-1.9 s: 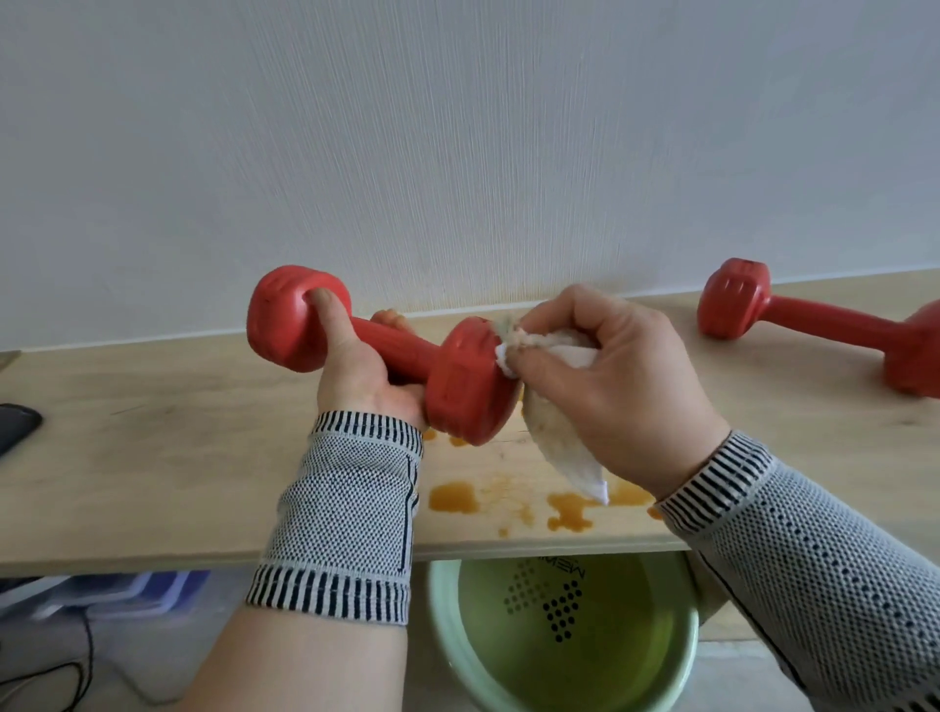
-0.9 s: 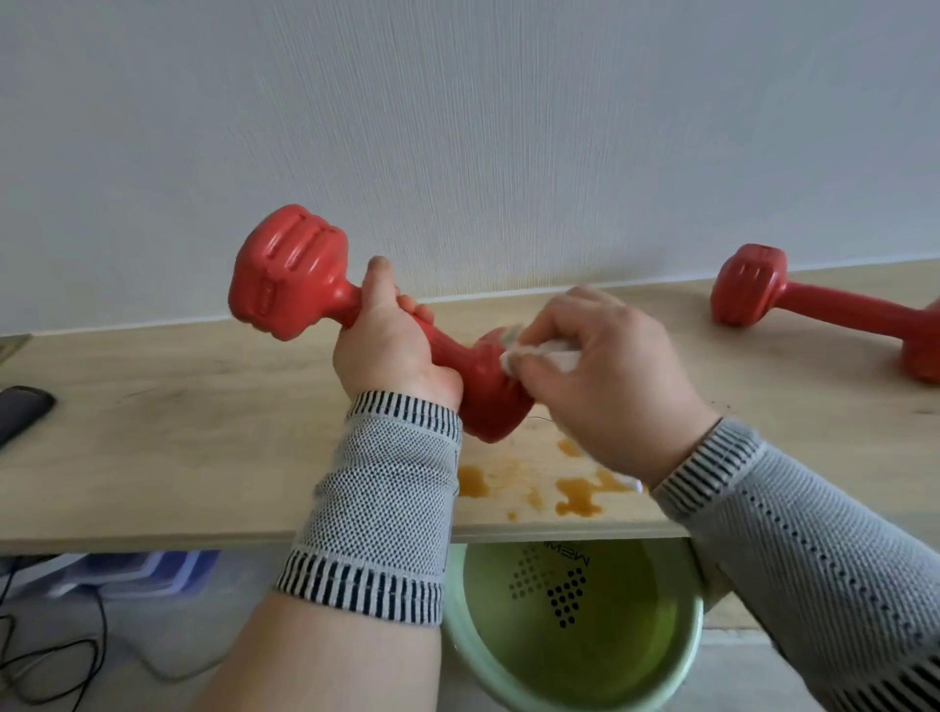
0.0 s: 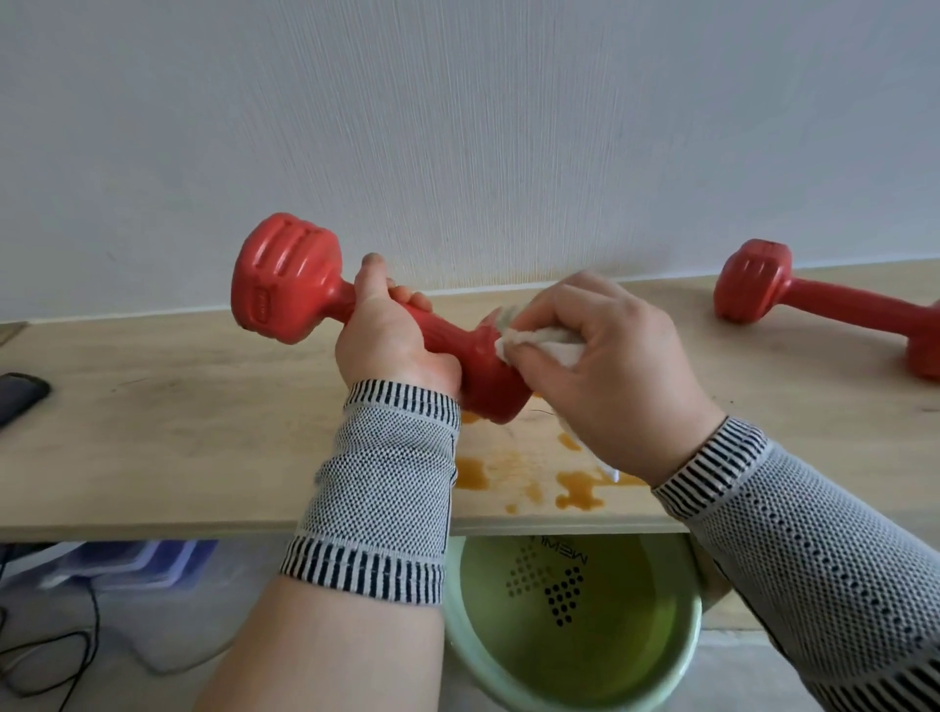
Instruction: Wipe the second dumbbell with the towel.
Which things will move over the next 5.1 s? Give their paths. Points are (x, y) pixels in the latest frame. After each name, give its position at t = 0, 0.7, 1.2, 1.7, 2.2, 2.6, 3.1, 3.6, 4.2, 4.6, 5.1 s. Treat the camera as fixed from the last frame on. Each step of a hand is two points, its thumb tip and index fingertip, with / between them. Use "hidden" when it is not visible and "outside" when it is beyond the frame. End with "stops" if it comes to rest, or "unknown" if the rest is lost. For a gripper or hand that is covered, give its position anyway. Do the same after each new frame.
red dumbbell: (405, 323) (431, 311) (429, 310) (406, 309) (398, 318) (394, 322) (396, 322) (397, 318) (399, 313) (406, 310) (410, 310)
white stained towel: (540, 348) (582, 374) (568, 345) (565, 376) (551, 371) (546, 367) (551, 373) (561, 367) (568, 378) (570, 373) (578, 383)
left hand: (386, 249)/(396, 286) (416, 236)/(425, 272) (413, 240)/(428, 274) (394, 237)/(402, 270) (411, 264)/(410, 281) (407, 275)/(399, 286) (419, 275)/(391, 287) (385, 258)/(380, 288) (393, 253)/(390, 282) (398, 250)/(395, 278) (403, 250)/(401, 278)
right hand: (507, 338)/(515, 337) (536, 320)/(545, 321) (528, 339)/(531, 340) (517, 313)/(527, 318) (511, 320)/(517, 320) (506, 324)/(514, 320) (510, 320)/(519, 318) (523, 282)/(533, 288) (519, 313)/(524, 315) (524, 301)/(529, 305) (521, 326)/(526, 326)

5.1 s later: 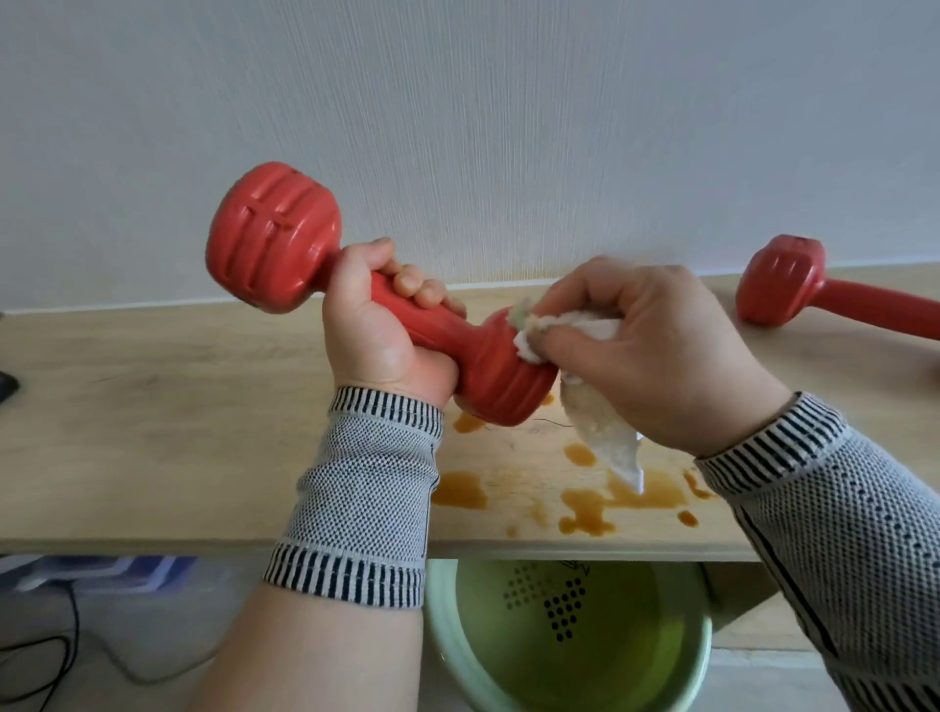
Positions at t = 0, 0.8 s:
white stained towel: (590, 393) (610, 382)

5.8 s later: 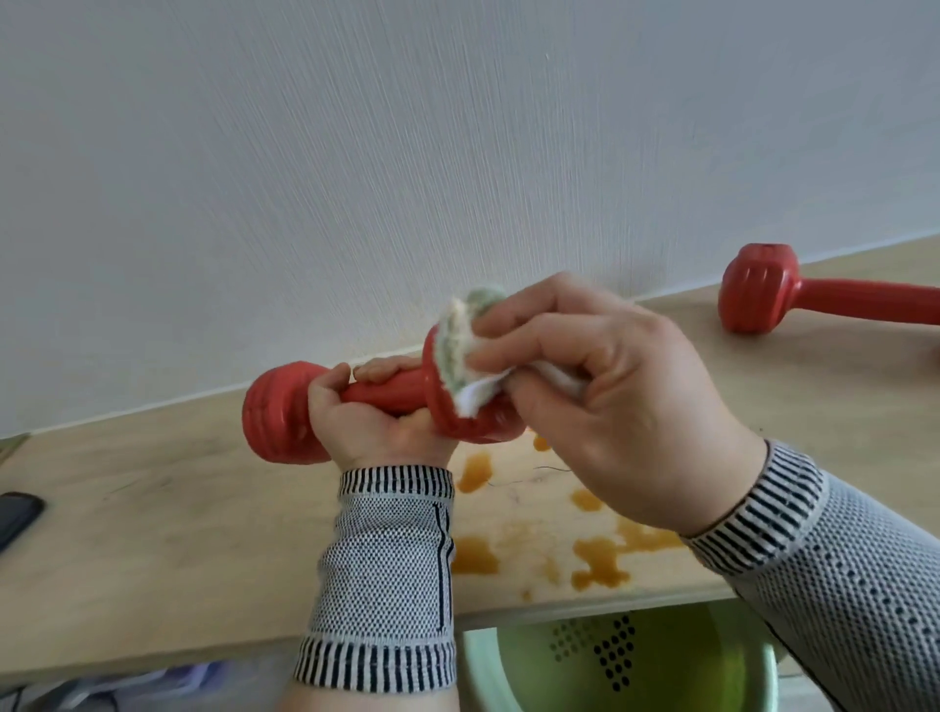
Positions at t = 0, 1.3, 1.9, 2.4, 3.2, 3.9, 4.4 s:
red dumbbell: (382, 396) (404, 376) (409, 379) (395, 374) (477, 375) (411, 360) (457, 320)
white stained towel: (473, 355) (473, 406) (570, 425) (501, 339) (623, 380) (594, 419) (634, 399)
left hand: (351, 357)/(354, 375) (400, 324)/(394, 349) (385, 334)/(383, 365) (376, 316)/(390, 338) (476, 286)/(469, 329) (389, 309)/(395, 328) (458, 251)/(476, 320)
right hand: (511, 363)/(472, 362) (478, 376)/(476, 384) (569, 290)/(494, 323) (534, 420)/(494, 293) (579, 290)/(566, 352) (578, 289)/(496, 347) (583, 261)/(523, 306)

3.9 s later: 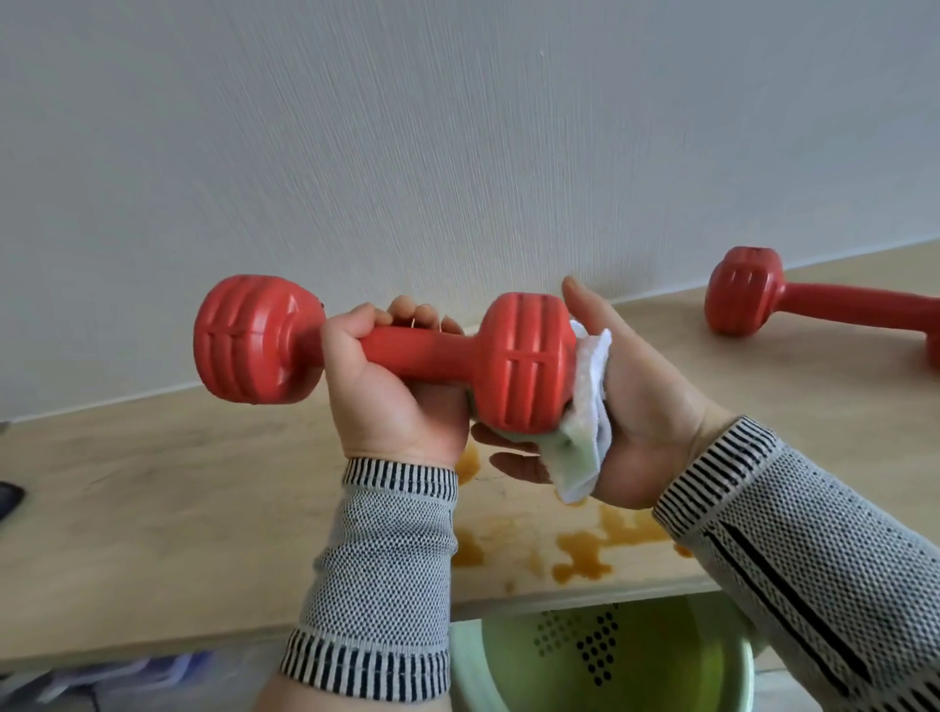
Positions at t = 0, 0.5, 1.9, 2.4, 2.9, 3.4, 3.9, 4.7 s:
red dumbbell: (399, 352) (446, 314) (454, 337) (514, 378) (505, 341) (593, 357) (591, 359) (556, 244)
white stained towel: (579, 414) (618, 395) (583, 325) (621, 326) (608, 371) (624, 395) (616, 391) (595, 353)
left hand: (379, 302)/(384, 320) (448, 245)/(465, 315) (468, 271)/(501, 318) (523, 355)/(538, 368) (545, 342)/(528, 336) (549, 292)/(544, 272) (557, 287)/(497, 312) (486, 308)/(475, 303)
right hand: (566, 287)/(484, 341) (570, 258)/(512, 302) (501, 421)/(491, 346) (658, 237)/(578, 292) (595, 308)/(560, 317) (601, 273)/(534, 296) (596, 276)/(578, 292) (575, 329)/(562, 310)

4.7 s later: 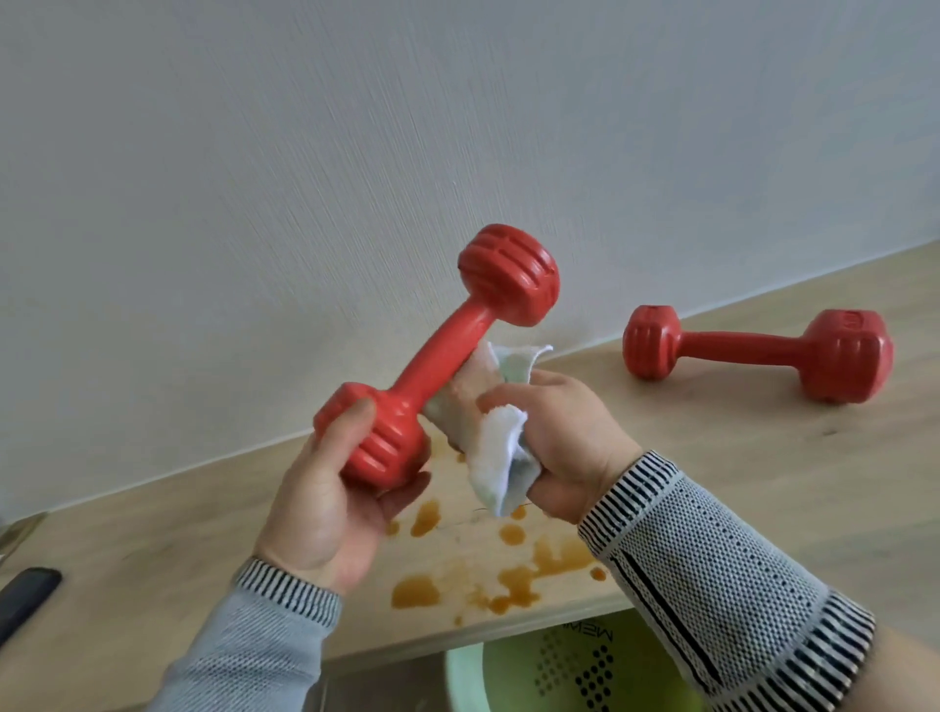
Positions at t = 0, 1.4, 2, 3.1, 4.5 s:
red dumbbell: (444, 352) (426, 340) (395, 378) (369, 432) (340, 450)
white stained towel: (493, 423) (567, 350) (514, 350) (449, 404) (491, 441)
left hand: (387, 410)/(394, 398) (387, 300)/(421, 314) (407, 354)/(411, 350) (380, 410)/(376, 407) (323, 389)/(327, 421)
right hand: (477, 406)/(465, 393) (485, 355)/(515, 326) (506, 331)/(482, 289) (480, 412)/(438, 391) (494, 418)/(456, 409)

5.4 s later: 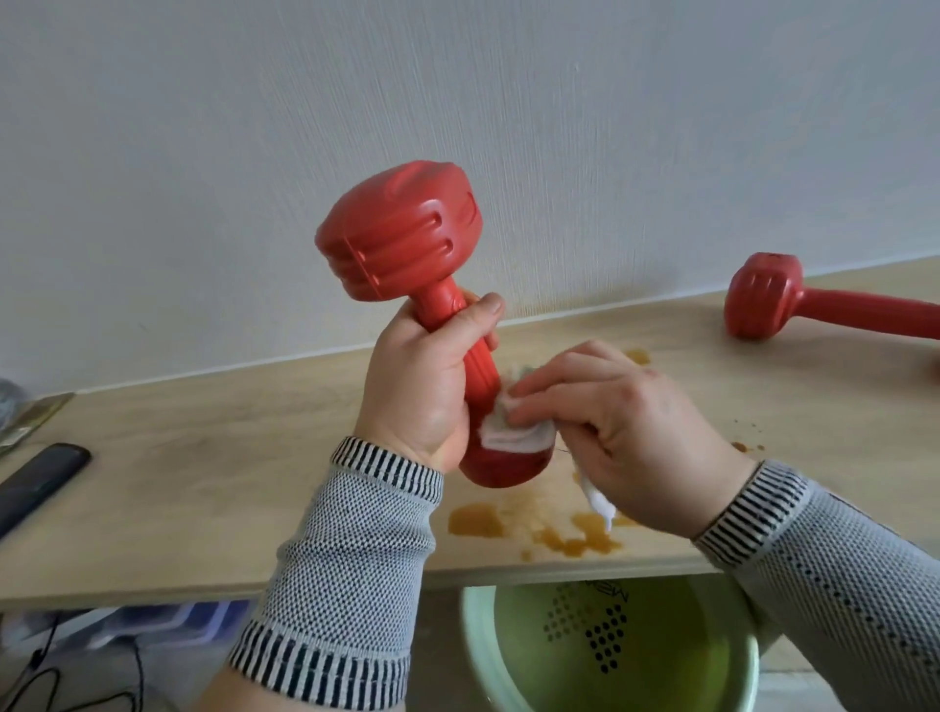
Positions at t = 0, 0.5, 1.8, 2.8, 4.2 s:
red dumbbell: (455, 335) (458, 329) (474, 352) (462, 353) (466, 346)
white stained towel: (529, 429) (648, 399) (591, 436) (589, 434) (580, 417)
left hand: (503, 304)/(482, 309) (480, 257)/(473, 270) (510, 281)/(502, 334) (498, 287)/(490, 334) (496, 276)/(493, 326)
right hand: (552, 405)/(508, 415) (649, 335)/(604, 347) (538, 392)/(526, 391) (529, 398)/(520, 397) (525, 417)/(529, 394)

